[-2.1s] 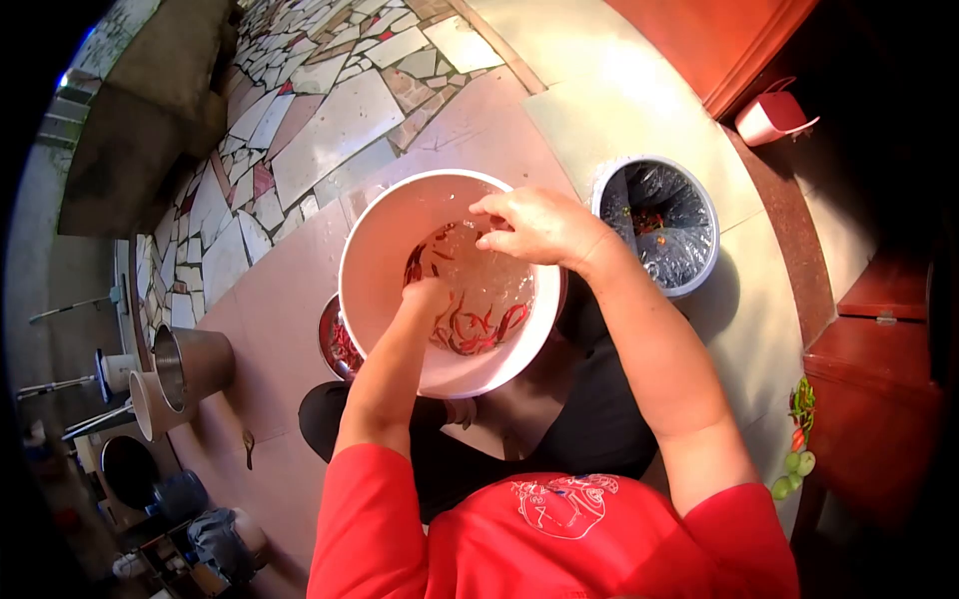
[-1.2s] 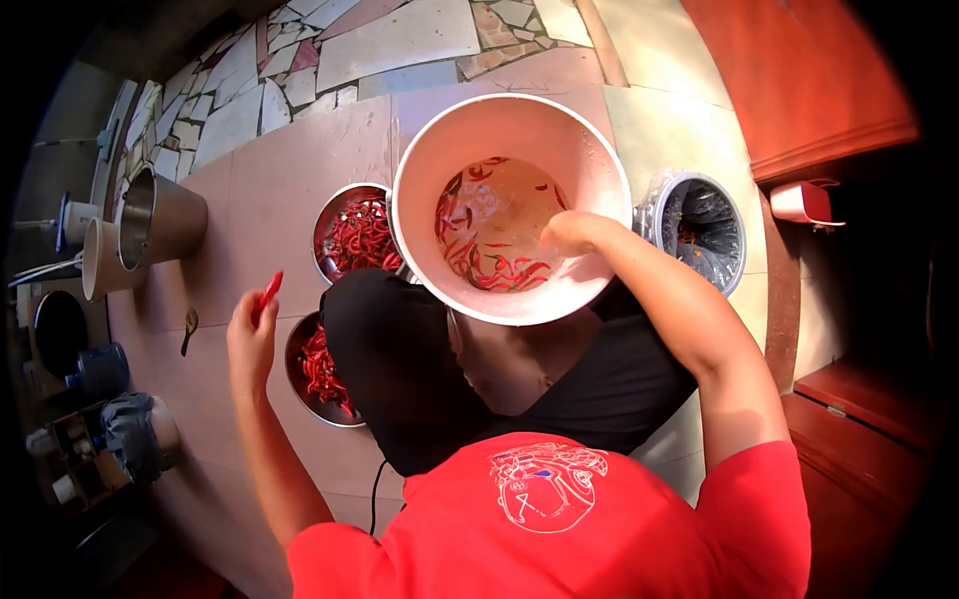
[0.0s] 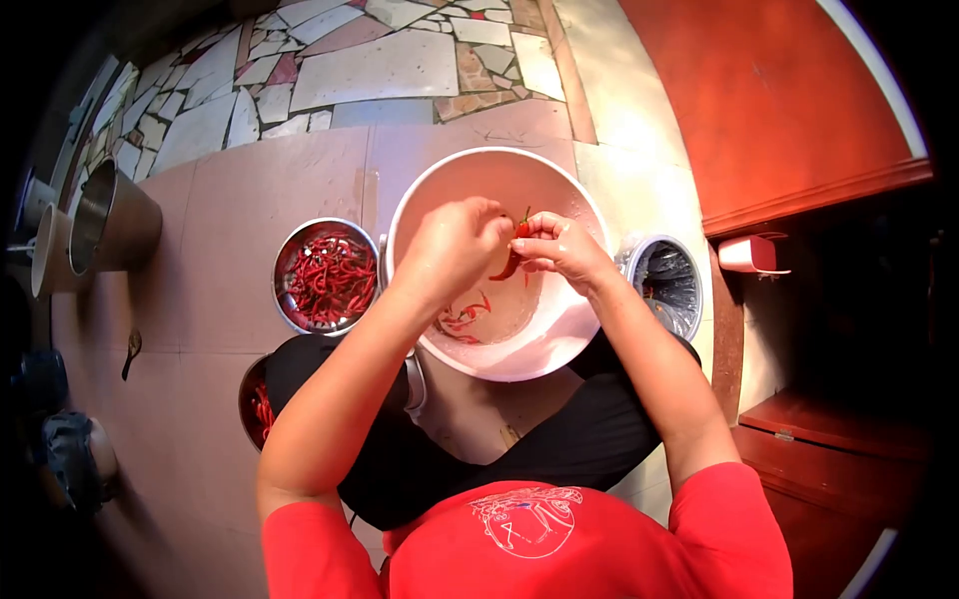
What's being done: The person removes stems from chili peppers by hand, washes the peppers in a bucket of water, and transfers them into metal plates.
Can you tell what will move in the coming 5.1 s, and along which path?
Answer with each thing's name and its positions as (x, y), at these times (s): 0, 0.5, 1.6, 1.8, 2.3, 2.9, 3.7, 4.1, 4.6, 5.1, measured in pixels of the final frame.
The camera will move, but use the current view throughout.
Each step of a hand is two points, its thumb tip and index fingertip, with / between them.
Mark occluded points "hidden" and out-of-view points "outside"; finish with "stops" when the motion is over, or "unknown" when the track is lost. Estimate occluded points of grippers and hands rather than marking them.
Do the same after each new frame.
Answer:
large red chili pepper: (515, 250) (519, 227) (507, 264) (511, 262) (519, 244) (486, 206) (486, 207) (264, 398) hidden hidden
left hand: (496, 224)/(487, 207) (510, 229)/(520, 232) (511, 244)/(522, 262) (513, 245)/(523, 261) (518, 237)/(526, 244) (481, 199)/(480, 190) (480, 225)/(480, 204) (269, 390)/(263, 381) (235, 349)/(226, 339) (440, 155)/(434, 148)
right hand: (516, 246)/(517, 237) (558, 221)/(553, 198) (534, 258)/(532, 248) (540, 245)/(540, 238) (534, 252)/(534, 242) (672, 283)/(685, 254) (531, 287)/(517, 273) (464, 243)/(479, 213) (421, 279)/(419, 273) (469, 314)/(464, 300)

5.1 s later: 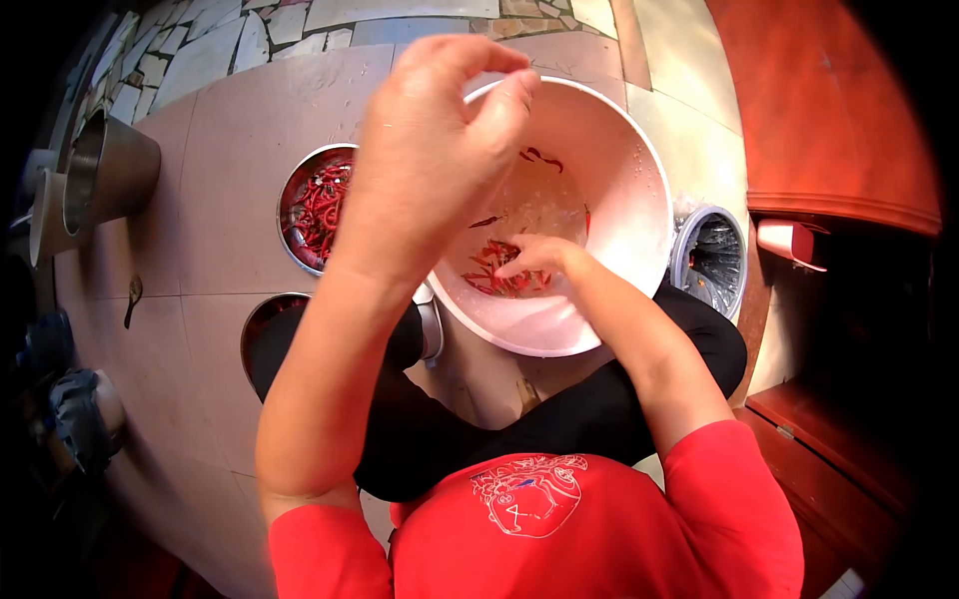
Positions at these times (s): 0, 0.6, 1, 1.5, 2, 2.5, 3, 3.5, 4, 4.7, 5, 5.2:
handful of red chili peppers: (502, 270) (504, 224) (512, 212) (613, 169) (594, 175) (606, 179) (585, 175) (576, 165) (581, 164) (623, 176) (640, 171) (637, 177)
left hand: (509, 84)/(495, 72) (510, 94)/(496, 87) (518, 88)/(502, 87) (512, 124)/(588, 136) (527, 123)/(584, 116) (534, 135)/(594, 126) (518, 131)/(582, 111) (521, 128)/(576, 102) (525, 134)/(582, 110) (554, 139)/(611, 123) (547, 133)/(601, 117) (541, 131)/(596, 113)
right hand: (501, 265)/(495, 246) (494, 222)/(497, 217) (521, 206)/(521, 194) (636, 125)/(612, 108) (693, 165)/(621, 153) (684, 135)/(659, 106) (668, 154)/(669, 127) (622, 189)/(621, 158) (609, 191)/(617, 161) (622, 148)/(630, 124) (708, 146)/(668, 119) (702, 158)/(680, 116)

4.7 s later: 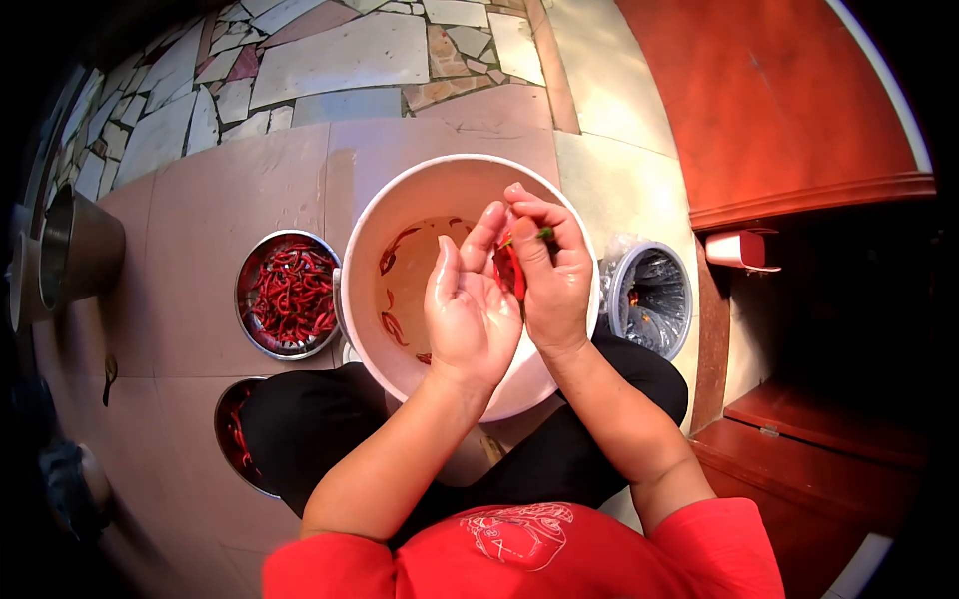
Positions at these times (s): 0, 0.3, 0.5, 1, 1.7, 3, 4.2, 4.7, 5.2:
handful of red chili peppers: (514, 258) (530, 249) (525, 258) (521, 255) (525, 252) (521, 258) (483, 238) stops
thin orange-red chili pepper: hidden hidden hidden hidden hidden hidden (520, 233) (524, 251) (569, 227)
left hand: (446, 234)/(501, 205) (438, 230)/(491, 201) (432, 229)/(485, 199) (432, 228)/(486, 194) (429, 222)/(490, 180) (458, 218)/(510, 188) (416, 200)/(470, 153) (417, 205)/(470, 165) (412, 205)/(467, 164)
right hand: (507, 233)/(515, 205) (596, 209)/(555, 190) (585, 227)/(563, 186) (605, 221)/(573, 177) (610, 224)/(580, 178) (670, 228)/(604, 151) (521, 278)/(532, 257) (535, 271)/(545, 261) (576, 251)/(577, 231)

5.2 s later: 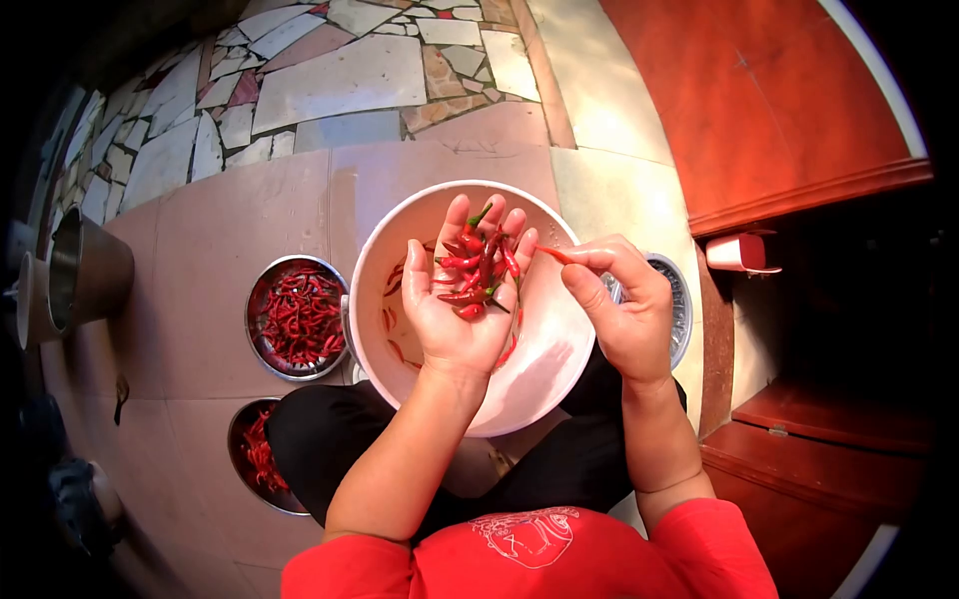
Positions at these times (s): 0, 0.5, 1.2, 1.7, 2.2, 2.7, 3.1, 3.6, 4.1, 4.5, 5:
handful of red chili peppers: (477, 268) (271, 310) hidden hidden hidden hidden hidden hidden hidden hidden hidden
thin orange-red chili pepper: (556, 255) (510, 272) (479, 314) (545, 331) (530, 358) (238, 442) (270, 461) hidden hidden hidden hidden
left hand: (412, 238)/(460, 197) (240, 309)/(252, 288) (373, 279)/(367, 243) (527, 342)/(539, 329) (525, 377)/(525, 368) (244, 455)/(239, 446) (271, 462)/(266, 457) (214, 432)/(216, 425) (349, 254)/(367, 248) (346, 225)/(369, 225) (365, 220)/(381, 221)
right hand: (563, 277)/(564, 258) (536, 295)/(531, 279) (516, 329)/(507, 317) (563, 346)/(552, 332) (544, 351)/(543, 354) (667, 298)/(660, 277) (570, 289)/(556, 285) (492, 306)/(488, 293) (464, 333)/(462, 328) (473, 271)/(476, 265) (472, 233)/(465, 235)

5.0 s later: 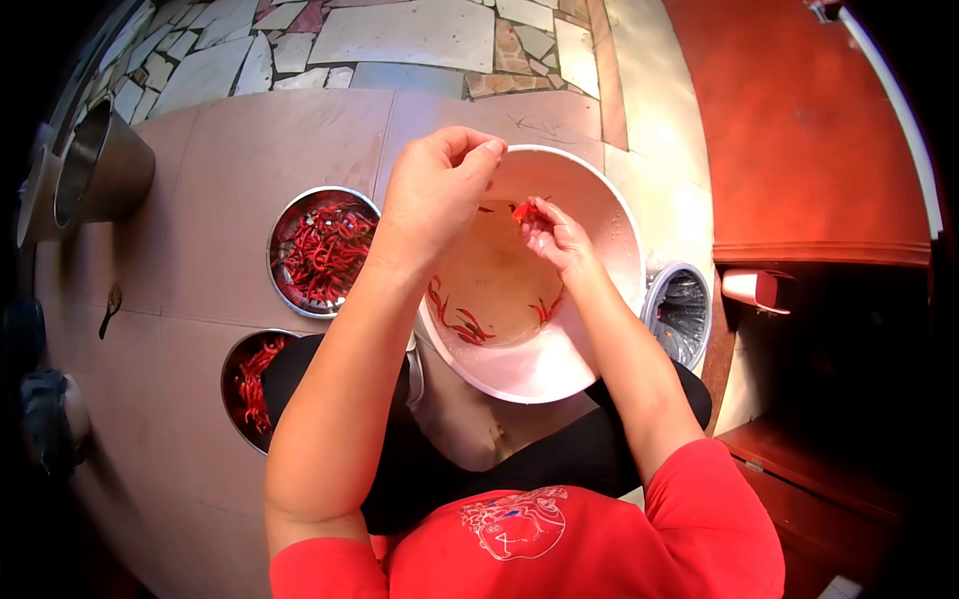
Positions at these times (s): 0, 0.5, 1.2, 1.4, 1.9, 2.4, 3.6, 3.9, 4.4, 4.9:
curled red chili pepper: (523, 211) (592, 190) (537, 258) (485, 214) (467, 207) hidden hidden hidden hidden hidden
left hand: (499, 146)/(504, 154) (552, 190)/(557, 196) (290, 378)/(287, 370) (270, 405)/(267, 397) (209, 395)/(213, 386) (537, 221)/(517, 211) (533, 205)/(513, 202) (531, 207)/(510, 204) stops
right hand: (540, 201)/(533, 202) (614, 194)/(592, 181) (540, 255)/(545, 255) (469, 222)/(471, 212) (463, 209)/(457, 200) (558, 284)/(549, 280) (537, 315)/(531, 313) (533, 320)/(534, 317) (510, 317)/(510, 316) (539, 324)/(537, 324)

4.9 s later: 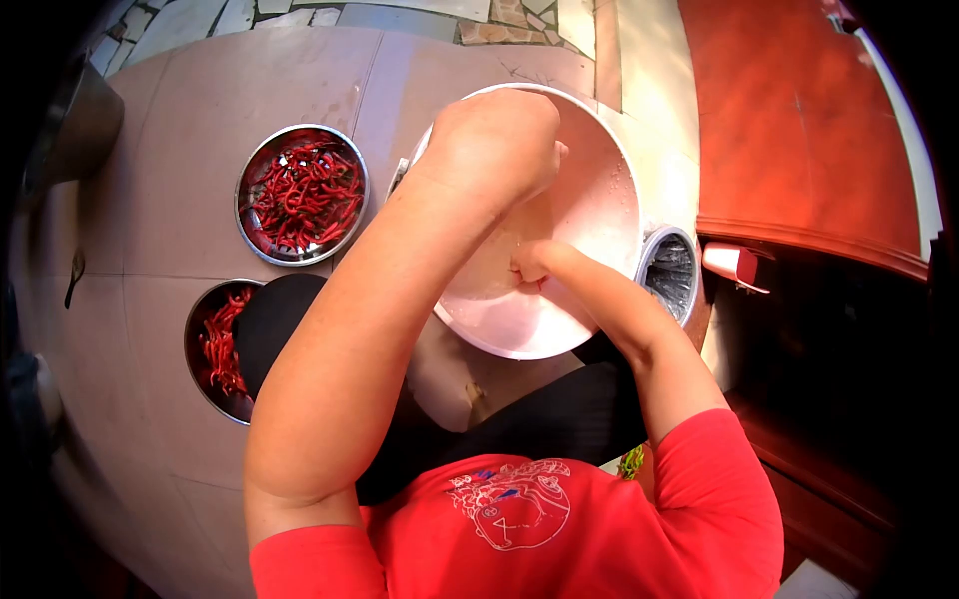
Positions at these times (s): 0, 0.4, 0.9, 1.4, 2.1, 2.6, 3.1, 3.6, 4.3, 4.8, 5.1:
small bunch of red chili peppers: (524, 276) (516, 212) (570, 177) (589, 135) (471, 117) hidden hidden hidden hidden hidden hidden
bunch of red chili peppers: hidden hidden hidden hidden (449, 231) (449, 231) (460, 215) (491, 237) (447, 260) (481, 241) (484, 236)
left hand: (551, 150)/(524, 145) (555, 129)/(525, 121) (540, 82)/(594, 127) (551, 63)/(627, 100) (460, 59)/(497, 84) (251, 142)/(280, 161) (454, 10)/(454, 32) (441, 7)/(456, 31) (466, 20)/(472, 41) (457, 24)/(468, 44) (456, 23)/(467, 44)
right hand: (525, 277)/(522, 277) (511, 207)/(509, 209) (590, 163)/(585, 134) (678, 135)/(656, 103) (630, 114)/(612, 85) (458, 222)/(467, 197) (447, 223)/(443, 219) (487, 250)/(485, 250) (429, 257)/(423, 255) (466, 230)/(462, 231) (470, 222)/(467, 222)

